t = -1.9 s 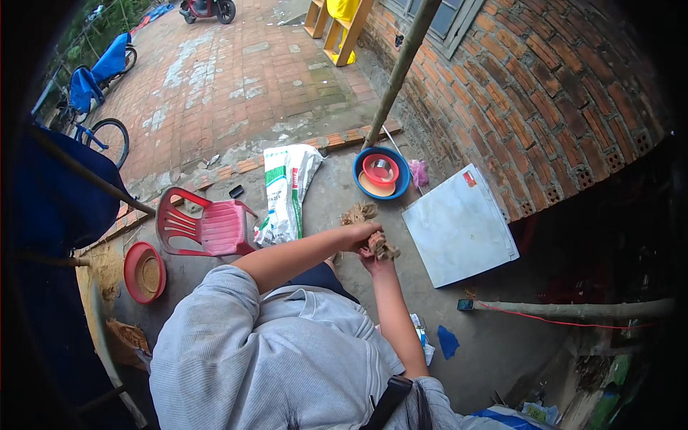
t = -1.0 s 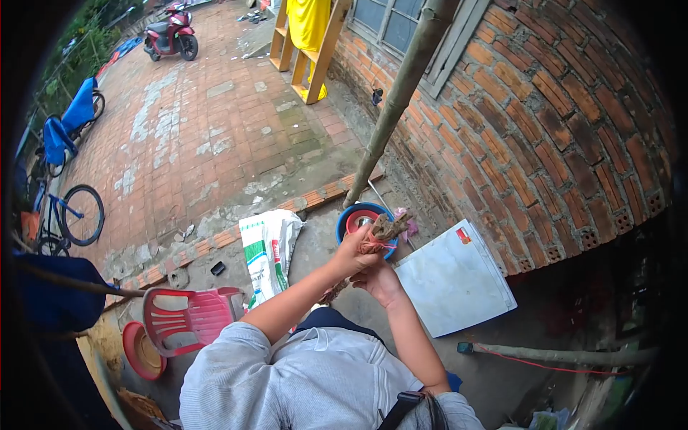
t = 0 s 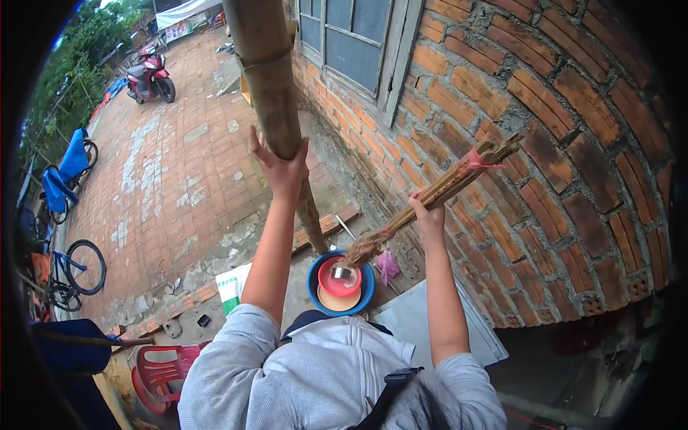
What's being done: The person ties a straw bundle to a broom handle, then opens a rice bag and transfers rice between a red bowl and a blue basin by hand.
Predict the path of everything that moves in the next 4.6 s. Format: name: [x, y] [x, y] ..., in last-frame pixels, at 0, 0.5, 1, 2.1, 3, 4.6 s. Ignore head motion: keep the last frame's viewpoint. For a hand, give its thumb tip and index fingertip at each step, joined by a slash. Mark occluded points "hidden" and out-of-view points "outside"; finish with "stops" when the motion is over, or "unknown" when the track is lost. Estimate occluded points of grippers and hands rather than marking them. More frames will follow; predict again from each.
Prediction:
straw broom: [428, 200] [384, 198] [394, 183] [395, 186] [389, 189] [389, 189]
left hand: [308, 145]/[260, 131] [305, 139]/[262, 133] [302, 140]/[263, 135] [301, 142]/[265, 138] [306, 142]/[261, 133] outside
right hand: [409, 202]/[413, 201] [385, 186]/[393, 185] [404, 157]/[412, 162] [407, 167]/[409, 172] [366, 220]/[382, 194] outside

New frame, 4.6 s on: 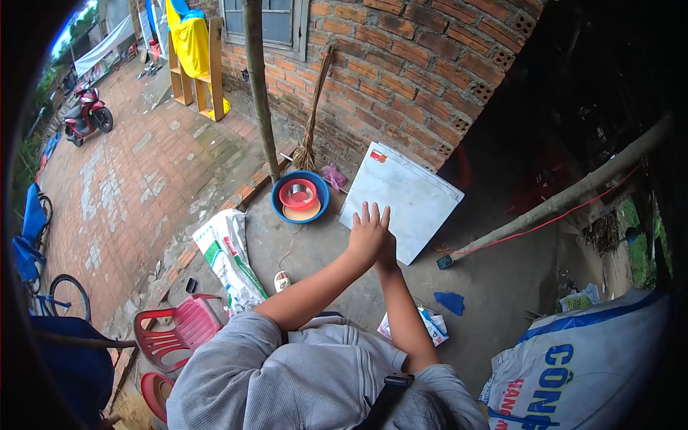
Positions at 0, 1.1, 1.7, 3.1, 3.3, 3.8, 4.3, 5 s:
left hand: [379, 227]/[386, 202] [381, 266]/[384, 242] [375, 256]/[372, 243] [375, 306]/[382, 285] [376, 301]/[394, 267] [361, 288]/[373, 271] [353, 284]/[370, 264] [302, 239]/[312, 191]
right hand: [365, 229]/[368, 221] [398, 207]/[398, 222] [390, 204]/[394, 227] [395, 245]/[398, 266] [401, 242]/[397, 245] [392, 217]/[393, 228] [366, 212]/[370, 225] [306, 225]/[321, 183]

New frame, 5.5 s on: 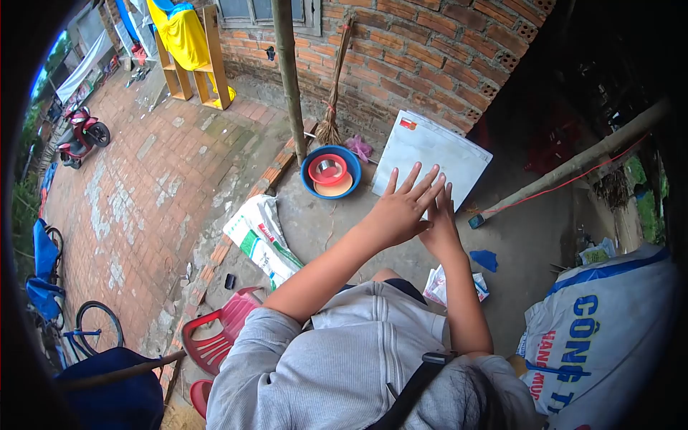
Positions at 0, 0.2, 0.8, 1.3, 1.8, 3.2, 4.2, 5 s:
left hand: [425, 225]/[443, 178] [408, 216]/[411, 169] [434, 196]/[442, 160] [483, 240]/[491, 208] unknown
right hand: [418, 220]/[431, 179] [407, 205]/[415, 160] [424, 210]/[421, 195] [474, 238]/[473, 227] [448, 248]/[454, 209] [331, 175]/[313, 146] [271, 160]/[249, 144] [276, 162]/[277, 154]

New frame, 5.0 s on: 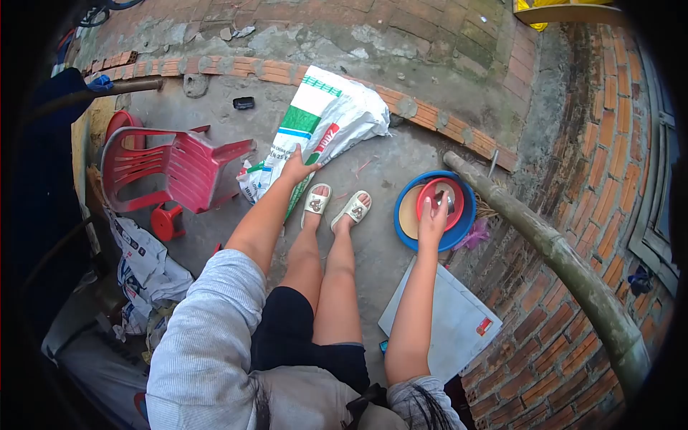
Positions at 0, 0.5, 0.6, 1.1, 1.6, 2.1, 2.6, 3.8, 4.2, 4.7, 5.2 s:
white woven sack with green print: [314, 129] [314, 129] [324, 145] [350, 165] [458, 203] [431, 221] [449, 269] [389, 252] [389, 258] [353, 276] [356, 277]
left hand: [320, 166]/[294, 143] [315, 145]/[294, 128] [317, 151]/[307, 146] [282, 239]/[292, 229] [290, 325]/[298, 286] [427, 314]/[413, 279] [398, 389]/[388, 367] [375, 188]/[359, 193] [370, 219]/[354, 211] [351, 263]/[336, 258] [359, 240]/[346, 236]

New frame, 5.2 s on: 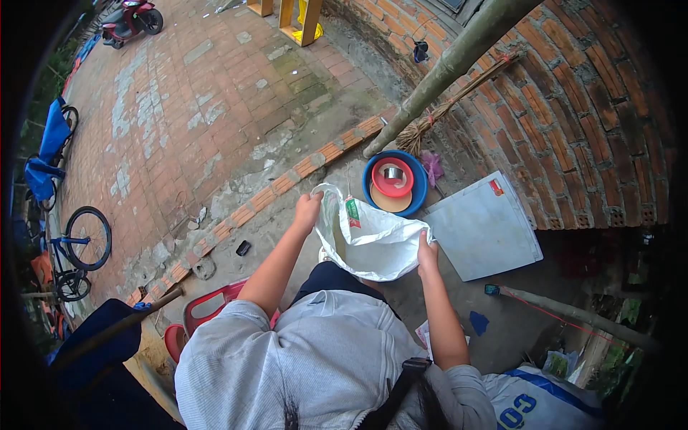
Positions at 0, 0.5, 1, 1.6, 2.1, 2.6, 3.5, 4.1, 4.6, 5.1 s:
white woven sack with green print: [370, 235] [372, 232] [371, 219] [370, 212] [368, 211] [366, 201] [381, 199] [351, 193] [360, 196] [357, 194]
left hand: [320, 194]/[319, 201] [323, 186]/[321, 195] [323, 176]/[321, 185] [322, 185]/[311, 180] [321, 190]/[309, 183] [317, 195]/[308, 186] [326, 195]/[324, 201] [297, 183]/[296, 188] [308, 194]/[304, 197] [305, 192]/[303, 178]
right hand: [424, 229]/[419, 237] [425, 226]/[421, 233] [421, 216]/[418, 222] [415, 222]/[419, 196] [391, 212]/[387, 202] [406, 179]/[408, 173] [331, 200]/[329, 203] [357, 186]/[353, 185] [353, 200]/[352, 198] [335, 224]/[338, 211]

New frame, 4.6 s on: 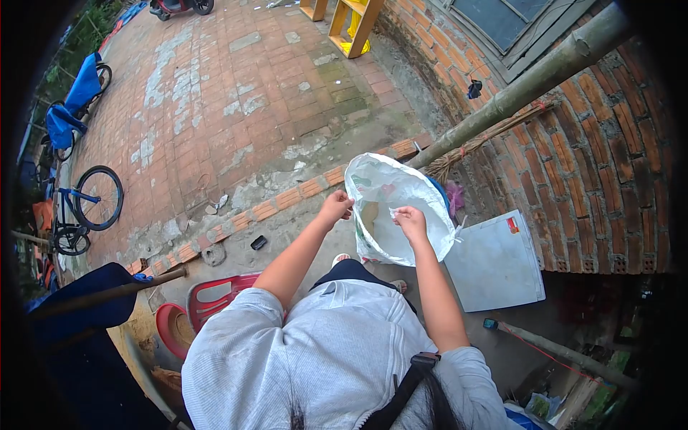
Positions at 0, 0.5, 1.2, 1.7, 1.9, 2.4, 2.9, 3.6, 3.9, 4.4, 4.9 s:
white woven sack with green print: [398, 211] [394, 209] [379, 210] [390, 219] [396, 221] [407, 229] [394, 224] stops
left hand: [354, 199]/[349, 202] [351, 198]/[351, 184] [381, 208]/[379, 199] [439, 290]/[445, 268] [437, 290]/[451, 272] [451, 285]/[467, 278] [513, 302]/[528, 283] [514, 341]/[532, 324] unknown
right hand: [395, 213]/[394, 211] [377, 232]/[379, 220] [414, 244]/[416, 233] [468, 296]/[474, 282] [479, 312]/[485, 300] [488, 318]/[495, 307] [509, 297]/[525, 279] unknown

